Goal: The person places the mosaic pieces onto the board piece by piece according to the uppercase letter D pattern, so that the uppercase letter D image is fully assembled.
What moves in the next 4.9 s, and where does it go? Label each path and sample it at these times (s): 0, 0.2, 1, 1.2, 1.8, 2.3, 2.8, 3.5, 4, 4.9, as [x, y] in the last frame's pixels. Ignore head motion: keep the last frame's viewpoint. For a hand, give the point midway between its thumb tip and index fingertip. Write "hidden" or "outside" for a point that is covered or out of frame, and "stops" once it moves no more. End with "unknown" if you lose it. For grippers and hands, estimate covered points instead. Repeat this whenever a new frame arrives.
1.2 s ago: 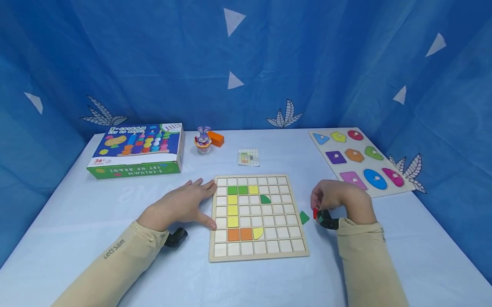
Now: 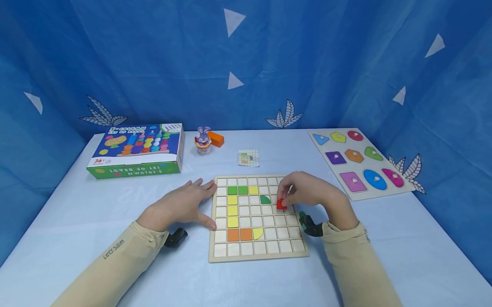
red square mosaic piece: [281, 205] [273, 206] [267, 209] stops
green quarter-circle mosaic piece: [303, 216] [303, 216] [303, 216] [303, 216] [303, 216] [303, 216] [304, 217] [305, 208] [304, 190] [305, 192]
right hand: [282, 204] [272, 207] [267, 213] [267, 214] [280, 207] [303, 211] [304, 219] [308, 208] [309, 195] [306, 195]

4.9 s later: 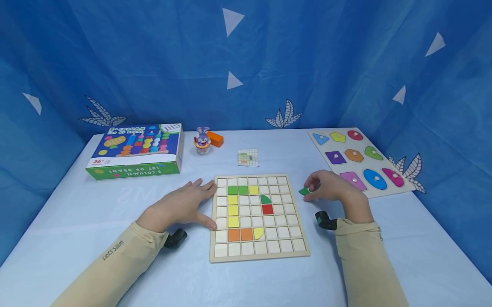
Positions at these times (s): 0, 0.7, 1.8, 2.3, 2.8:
green quarter-circle mosaic piece: [304, 192] [301, 190] [270, 219] stops
right hand: [305, 195] [302, 193] [270, 223] stops

